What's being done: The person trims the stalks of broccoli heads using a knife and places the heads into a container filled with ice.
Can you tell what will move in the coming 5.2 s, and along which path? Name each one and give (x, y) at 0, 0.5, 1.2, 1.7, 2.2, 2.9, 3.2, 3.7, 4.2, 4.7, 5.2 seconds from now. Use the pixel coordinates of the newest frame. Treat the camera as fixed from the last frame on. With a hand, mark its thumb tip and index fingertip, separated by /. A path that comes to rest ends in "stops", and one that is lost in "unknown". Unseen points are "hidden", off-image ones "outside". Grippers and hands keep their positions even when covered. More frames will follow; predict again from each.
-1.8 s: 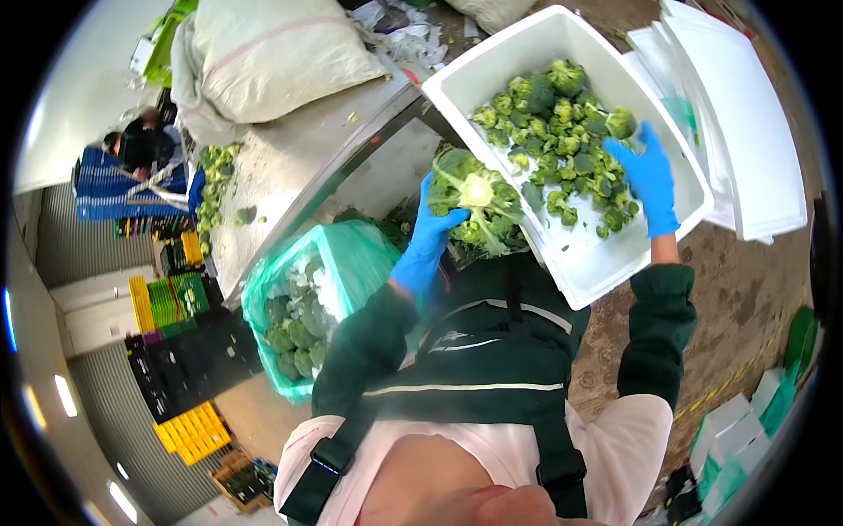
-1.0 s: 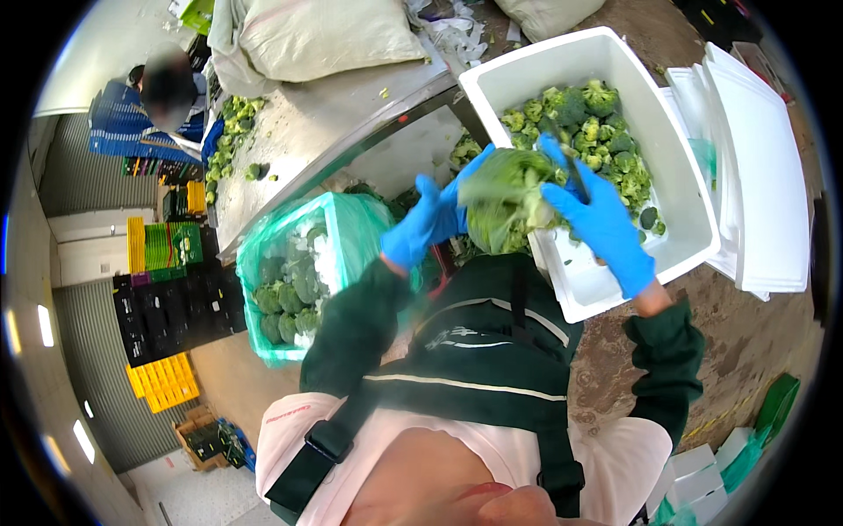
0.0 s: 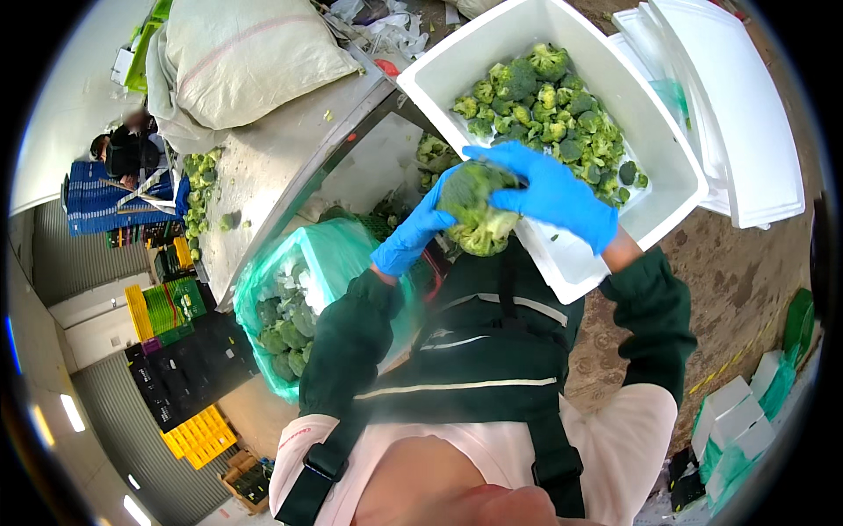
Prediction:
knife: hidden hidden (578, 163) (614, 76) (591, 181) (432, 282) (338, 283) (457, 267) (459, 248) (483, 205) (615, 143)
broccoli head: (479, 206) (481, 199) (492, 193) (487, 222) (252, 189) (222, 173) stops
broccoli head: hidden hidden hidden hidden hidden (252, 314) (304, 298) (337, 290) (377, 256) (454, 230) (337, 224)
left hand: (453, 219)/(464, 171) (421, 187)/(461, 176) (480, 199)/(479, 164) (448, 226)/(471, 201) (239, 230)/(239, 226) (261, 317)/(248, 314) (309, 306)/(314, 287) (355, 306)/(342, 270) (407, 283)/(376, 217) (466, 256)/(448, 180) (320, 236)/(342, 211)
right hand: (503, 179)/(490, 141) (589, 141)/(597, 112) (589, 179)/(590, 170) (562, 94)/(560, 80) (573, 195)/(571, 183) (426, 286)/(416, 273) (364, 274)/(320, 255) (416, 238)/(418, 234) (494, 249)/(474, 226) (483, 204)/(469, 163) (592, 161)/(595, 149)

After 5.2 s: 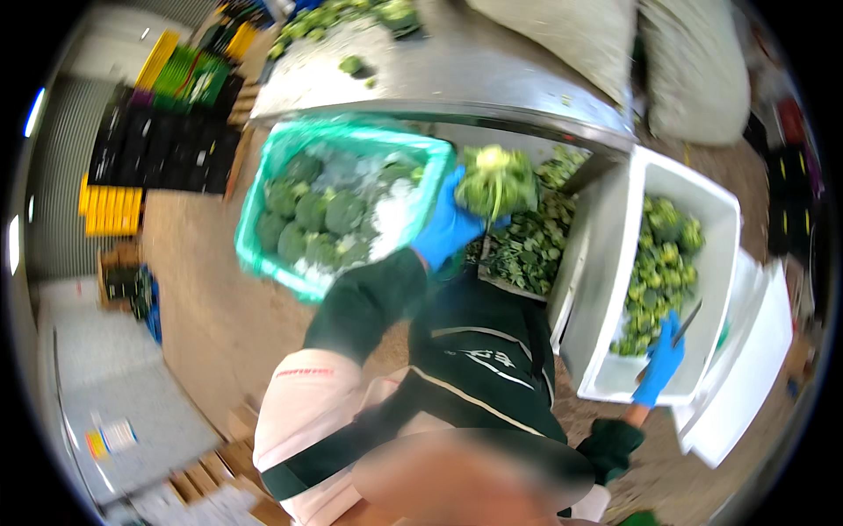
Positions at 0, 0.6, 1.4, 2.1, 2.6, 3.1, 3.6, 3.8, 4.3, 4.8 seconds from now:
knife: (685, 325) (616, 290) (448, 221) (524, 278) (573, 283) (600, 311) (600, 300) (588, 288) (558, 260) (579, 298)
broccoli head: (495, 184) hidden hidden hidden (359, 19) stops
broccoli head: (399, 175) (395, 183) (405, 204) (496, 266) (533, 278) (622, 309) (620, 332) (571, 306) (499, 284) (586, 278)
left hand: (461, 171)/(491, 169) (398, 173)/(397, 173) (384, 214)/(394, 201) (483, 271)/(481, 231) (502, 291)/(519, 236) (576, 314)/(601, 239) (567, 320)/(597, 258) (527, 310)/(549, 247) (472, 280)/(498, 253) (552, 281)/(555, 218)
right hand: (667, 321)/(670, 314) (584, 299)/(582, 285) (473, 231)/(462, 188) (541, 280)/(552, 247) (555, 284)/(568, 253) (623, 335)/(633, 306) (599, 316)/(623, 274) (583, 276)/(602, 243) (520, 289)/(533, 247) (606, 321)/(610, 291)

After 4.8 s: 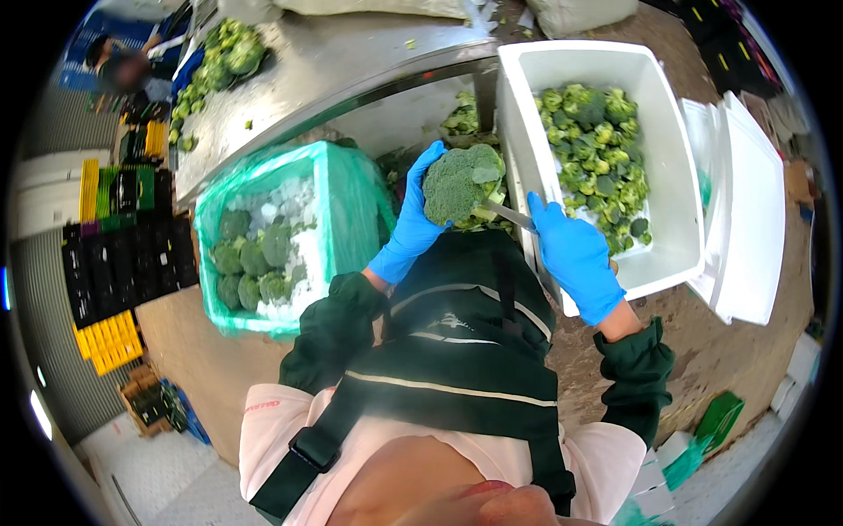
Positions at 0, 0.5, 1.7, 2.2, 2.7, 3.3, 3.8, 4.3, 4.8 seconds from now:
knife: (511, 216) (577, 192) (550, 204) (617, 193) (657, 129) (580, 210) (349, 186) (415, 204) (464, 220)
broccoli head: (465, 185) (544, 189) (515, 186) (533, 211) (462, 194) (268, 153) (183, 146) stops
broccoli head: (275, 245) (275, 245) (275, 245) (275, 245) (275, 245) (275, 245) (253, 227) (397, 215) (414, 219)
left hand: (469, 211)/(437, 150) (534, 213)/(522, 144) (509, 199)/(498, 148) (527, 220)/(525, 170) (441, 192)/(464, 174) (292, 248)/(298, 210) (256, 257)/(232, 207) (368, 224)/(387, 203) (396, 231)/(394, 203)
right hand: (554, 226)/(540, 193) (559, 194)/(568, 193) (587, 218)/(589, 212) (615, 217)/(618, 205) (638, 141)/(645, 131) (559, 219)/(557, 205) (333, 207)/(330, 187) (420, 196)/(407, 162) (485, 215)/(473, 185)

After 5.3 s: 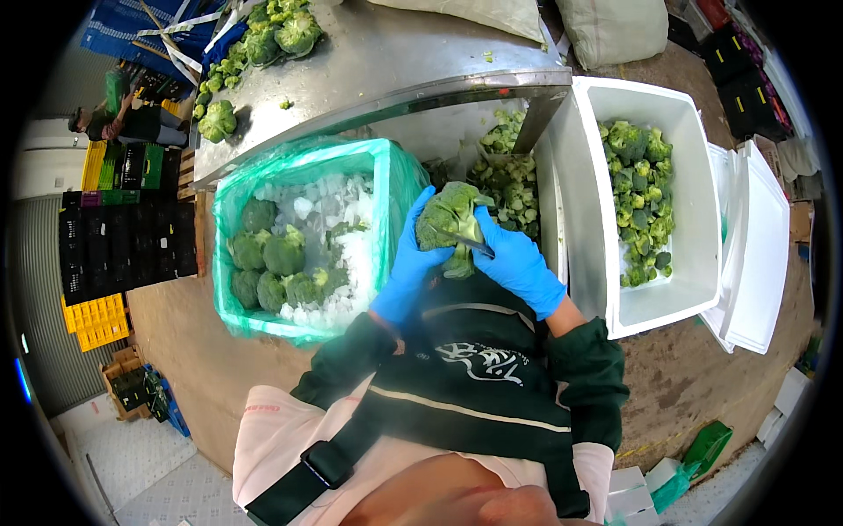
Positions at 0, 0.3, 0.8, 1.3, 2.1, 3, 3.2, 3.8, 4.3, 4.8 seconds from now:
knife: (472, 243) (474, 234) (477, 218) (511, 231) (563, 254) (588, 241) (577, 231) (689, 251) (612, 251) (511, 251)
broccoli head: (453, 226) (454, 216) (465, 209) (486, 209) (524, 223) (513, 224) (531, 242) (490, 201) (447, 218) (472, 269)
left hand: (456, 250)/(432, 190) (425, 225)/(440, 201) (450, 228)/(448, 177) (423, 191)/(470, 177) (508, 208)/(522, 185) (513, 228)/(517, 183) (535, 233)/(547, 201) (437, 186)/(485, 175) (381, 232)/(420, 200) (422, 261)/(460, 242)
right hand: (477, 251)/(480, 207) (505, 227)/(509, 196) (484, 236)/(498, 231) (524, 203)/(526, 177) (596, 269)/(594, 240) (590, 255)/(591, 249) (578, 253)/(587, 206) (661, 240)/(657, 231) (486, 207)/(469, 166) (541, 237)/(523, 200)

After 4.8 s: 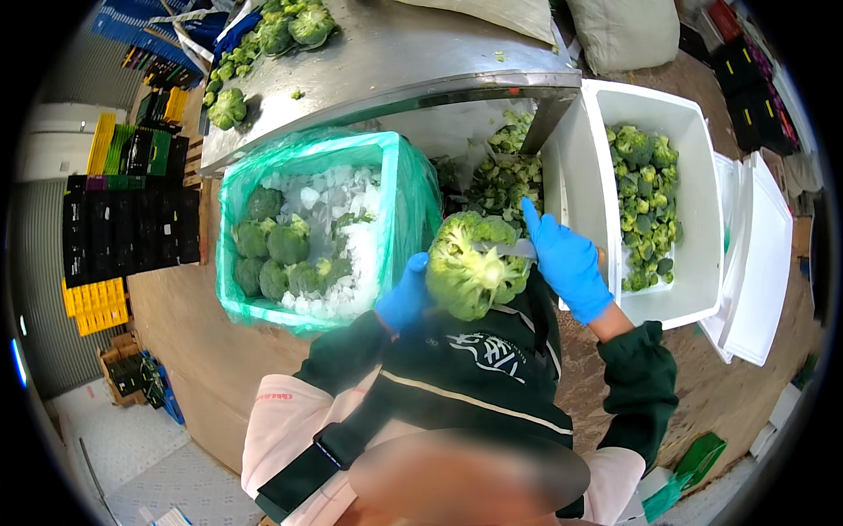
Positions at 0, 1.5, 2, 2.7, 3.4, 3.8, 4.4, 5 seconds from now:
knife: (516, 249) (576, 250) (473, 239) (444, 230) (529, 238) (509, 199) (498, 181) (507, 223)
broccoli head: (477, 264) (289, 65) stops
broccoli head: (288, 241) (288, 241) (290, 229) (408, 222) (440, 235) (449, 227) (439, 216) (458, 202)
left hand: (428, 253)/(466, 237) (287, 166)/(278, 165) (295, 234)/(263, 215) (403, 232)/(379, 202) (439, 249)/(413, 199) (448, 247)/(427, 188) (430, 246)/(398, 193) (479, 232)/(435, 174)
right hand: (546, 236)/(530, 198) (552, 253)/(541, 251) (454, 241)/(447, 242) (476, 226)/(440, 190) (535, 230)/(528, 219) (540, 208)/(528, 191) (485, 206)/(476, 190) (550, 224)/(536, 194)

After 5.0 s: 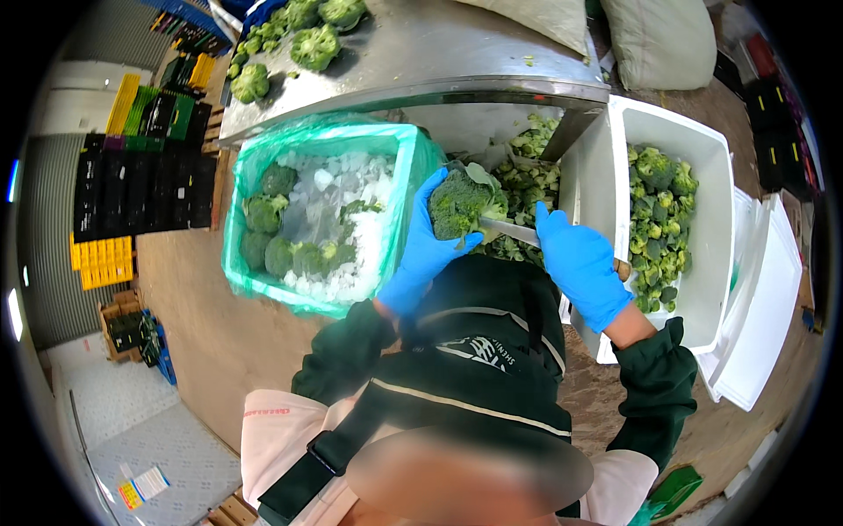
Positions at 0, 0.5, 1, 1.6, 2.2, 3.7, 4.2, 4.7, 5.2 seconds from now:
knife: (514, 231) (564, 230) (569, 215) (574, 197) (580, 264) (438, 222) (489, 230) (475, 266) hidden
broccoli head: (466, 205) (535, 229) (546, 224) (489, 198) (249, 53) hidden hidden (256, 45) (256, 45)
broccoli head: (278, 180) (278, 180) (278, 180) (278, 180) hidden (354, 218) (394, 223) (420, 232) (291, 165)
left hand: (484, 239)/(447, 174) (530, 256)/(520, 190) (495, 201)/(532, 200) (443, 188)/(480, 171) (267, 70)/(270, 59) (363, 250)/(336, 192) (388, 248)/(381, 187) (415, 261)/(425, 187) (287, 183)/(278, 144)
right hand: (557, 238)/(547, 206) (573, 249)/(582, 192) (699, 254)/(722, 248) (552, 202)/(551, 175) (554, 257)/(544, 246) (478, 226)/(448, 192) (491, 250)/(478, 253) (485, 293)/(491, 313) (503, 281)/(510, 288)

